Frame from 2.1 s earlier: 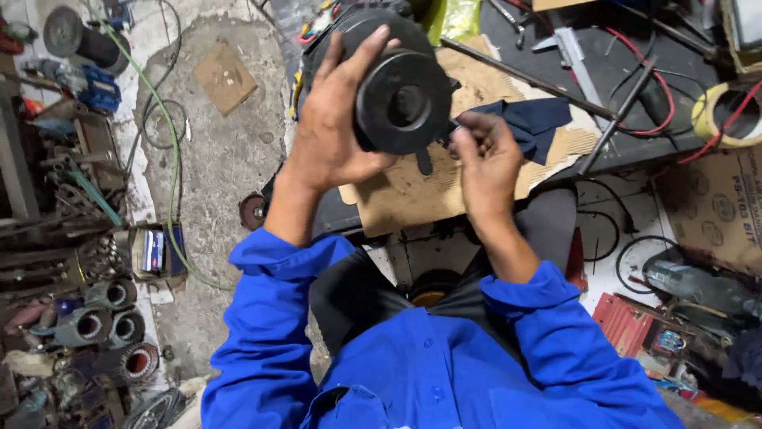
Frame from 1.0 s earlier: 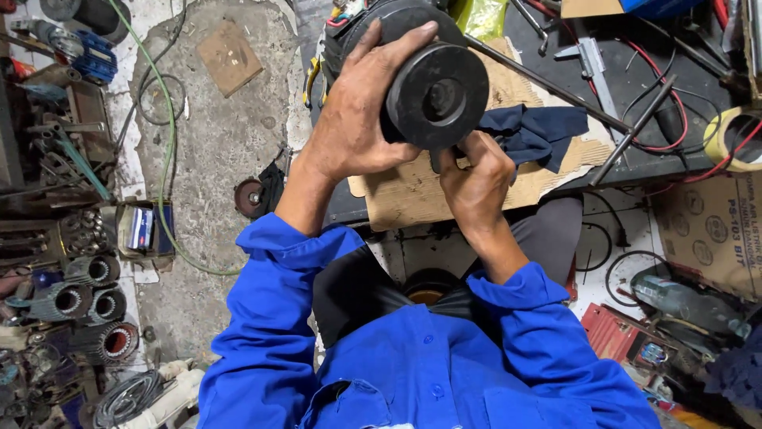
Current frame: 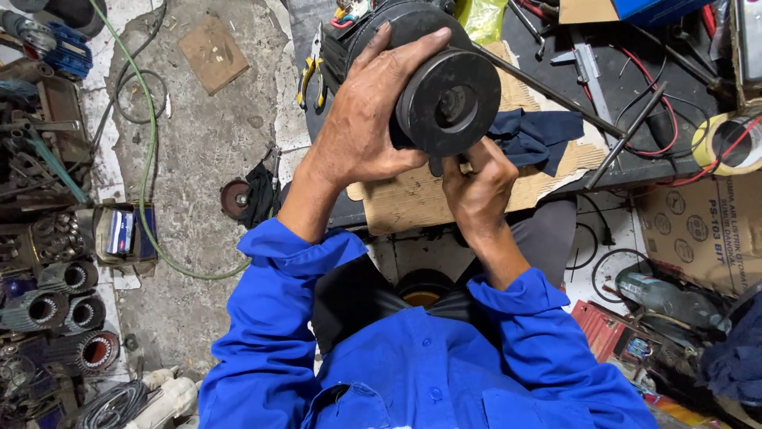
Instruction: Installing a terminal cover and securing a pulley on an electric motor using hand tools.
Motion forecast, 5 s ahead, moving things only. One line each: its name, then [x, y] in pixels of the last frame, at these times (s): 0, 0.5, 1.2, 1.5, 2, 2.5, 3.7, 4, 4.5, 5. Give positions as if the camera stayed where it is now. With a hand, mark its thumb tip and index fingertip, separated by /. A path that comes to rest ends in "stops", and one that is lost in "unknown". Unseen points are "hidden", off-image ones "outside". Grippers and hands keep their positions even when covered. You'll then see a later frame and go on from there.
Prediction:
right hand: [447, 148]/[453, 144] [442, 151]/[450, 140] [445, 145]/[450, 145] [447, 155]/[446, 142] [443, 148]/[445, 138] [441, 150]/[450, 151] [441, 152]/[446, 139] [439, 146]/[441, 131] [441, 152]/[453, 138] [563, 136]/[578, 120]

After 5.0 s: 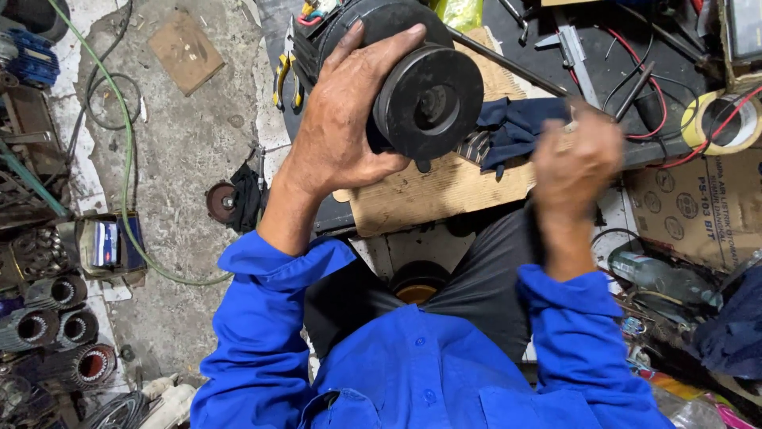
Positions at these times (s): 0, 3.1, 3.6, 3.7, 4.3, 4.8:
black electric motor with pulley: [395, 66] [391, 90] [400, 94] [399, 96] [404, 96] [405, 92]
long T-handle socket wrench: [533, 79] [620, 197] [589, 236] [583, 238] [589, 249] [589, 254]
left hand: [419, 149]/[418, 41] [412, 140]/[419, 56] [417, 139]/[418, 64] [417, 138]/[416, 65] [414, 139]/[420, 62] [419, 143]/[431, 63]
right hand: [549, 125]/[564, 108] outside/[761, 231] [699, 304]/[697, 307] [691, 297]/[695, 312] [708, 344]/[698, 318] [711, 306]/[708, 295]

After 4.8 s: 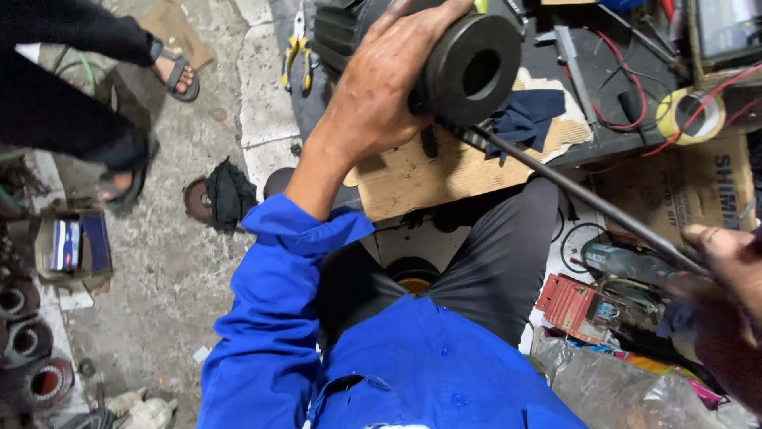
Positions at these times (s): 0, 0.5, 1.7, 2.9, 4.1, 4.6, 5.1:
black electric motor with pulley: [431, 45] [431, 39] [434, 48] [429, 50] [412, 47] [412, 46] [414, 39]
long T-handle socket wrench: [595, 201] [575, 218] [599, 188] [629, 141] [526, 89] stops
left hand: [437, 101]/[463, 8] [445, 97]/[467, 1] [441, 98]/[466, 11] [447, 95]/[459, 12] [446, 65]/[440, 8] [451, 61]/outside [455, 60]/[438, 3]
right hand: [701, 246]/[697, 237] [695, 256]/[712, 263] [719, 230]/[713, 223] [682, 216]/[676, 222] [450, 130]/[466, 116] [448, 111]/[447, 115] [458, 107]/[451, 111]

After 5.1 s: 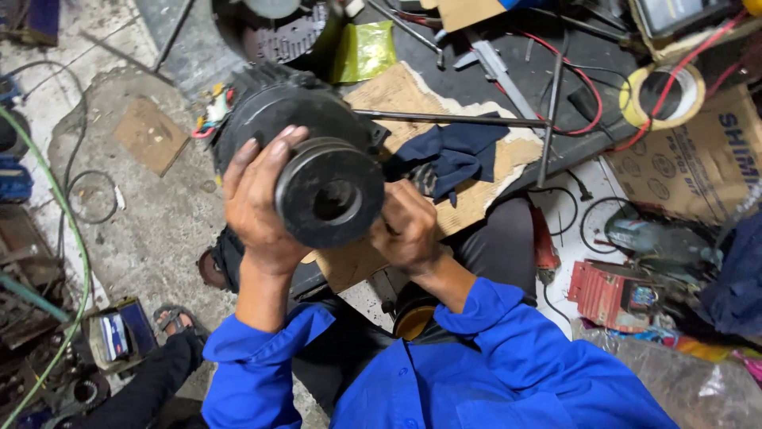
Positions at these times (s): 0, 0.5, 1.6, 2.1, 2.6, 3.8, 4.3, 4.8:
black electric motor with pulley: [300, 145] [302, 144] [303, 149] [298, 151] [294, 151] [275, 240] stops
left hand: [328, 188]/[284, 144] [322, 183]/[284, 145] [315, 205]/[270, 167] [325, 201]/[263, 162] [330, 201]/[262, 166] [158, 318]/[135, 312] [255, 340]/[250, 340] [287, 335]/[283, 333]
right hand: [368, 200]/[362, 206] [370, 197]/[369, 202] [354, 188]/[363, 199] [348, 200]/[354, 196] [343, 204]/[353, 200] [417, 228]/[422, 210] unknown

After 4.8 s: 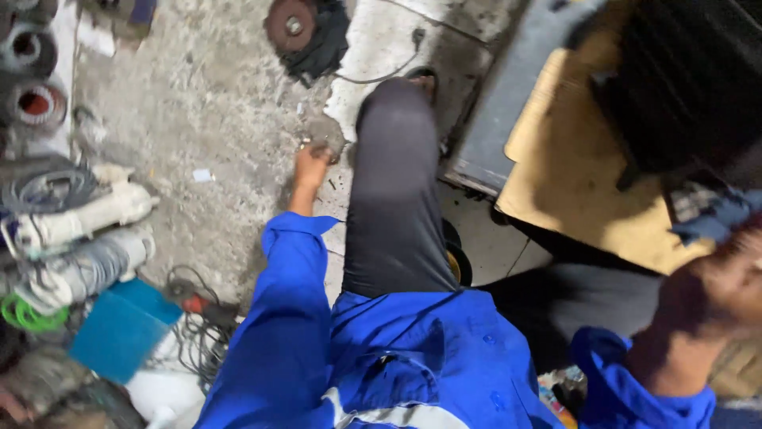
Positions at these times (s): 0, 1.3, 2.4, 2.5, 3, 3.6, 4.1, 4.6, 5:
black electric motor with pulley: [697, 89] [719, 61] outside outside outside outside outside outside outside
left hand: [328, 150]/[323, 144] [694, 65]/[703, 50] outside outside outside [758, 139]/outside outside [760, 94]/outside [758, 95]/outside
right hand: outside/[745, 206] outside outside outside outside outside outside outside outside

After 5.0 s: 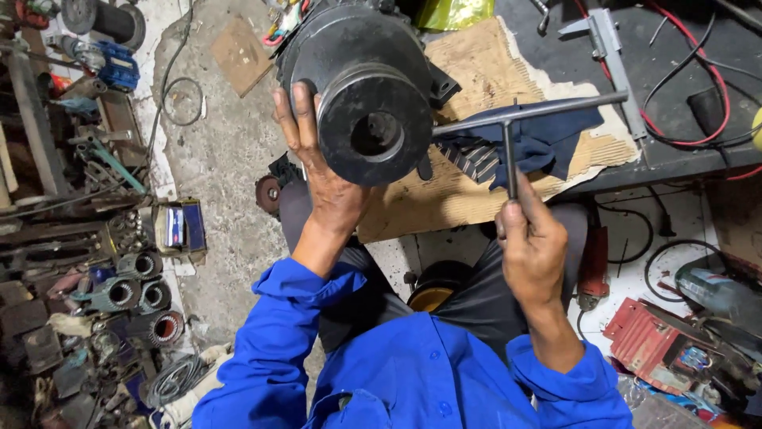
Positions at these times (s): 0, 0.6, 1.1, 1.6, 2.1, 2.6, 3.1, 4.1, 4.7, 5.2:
black electric motor with pulley: [360, 81] [352, 91] [361, 85] [364, 85] [380, 83] [387, 84] [392, 92] [388, 98] stops
long T-handle socket wrench: [512, 176] [532, 136] [510, 173] [510, 173] [523, 146] [565, 148] [530, 199] [461, 232] [604, 156] [532, 162]
left hand: [389, 133]/[327, 101] [388, 137]/[325, 106] [390, 137]/[331, 106] [390, 136]/[333, 106] [410, 134]/[350, 96] [398, 143]/[363, 96] [400, 148]/[360, 96] [397, 148]/[355, 97] [405, 155]/[356, 102] [405, 152]/[355, 102]
right hand: [518, 206]/[525, 167] [536, 153]/[536, 124] [416, 172]/[414, 169] [411, 173]/[402, 156] [532, 164]/[541, 145] [571, 166]/[576, 139] [531, 215]/[547, 186] [508, 225]/[482, 218] [620, 176]/[617, 148] [430, 166]/[427, 160]

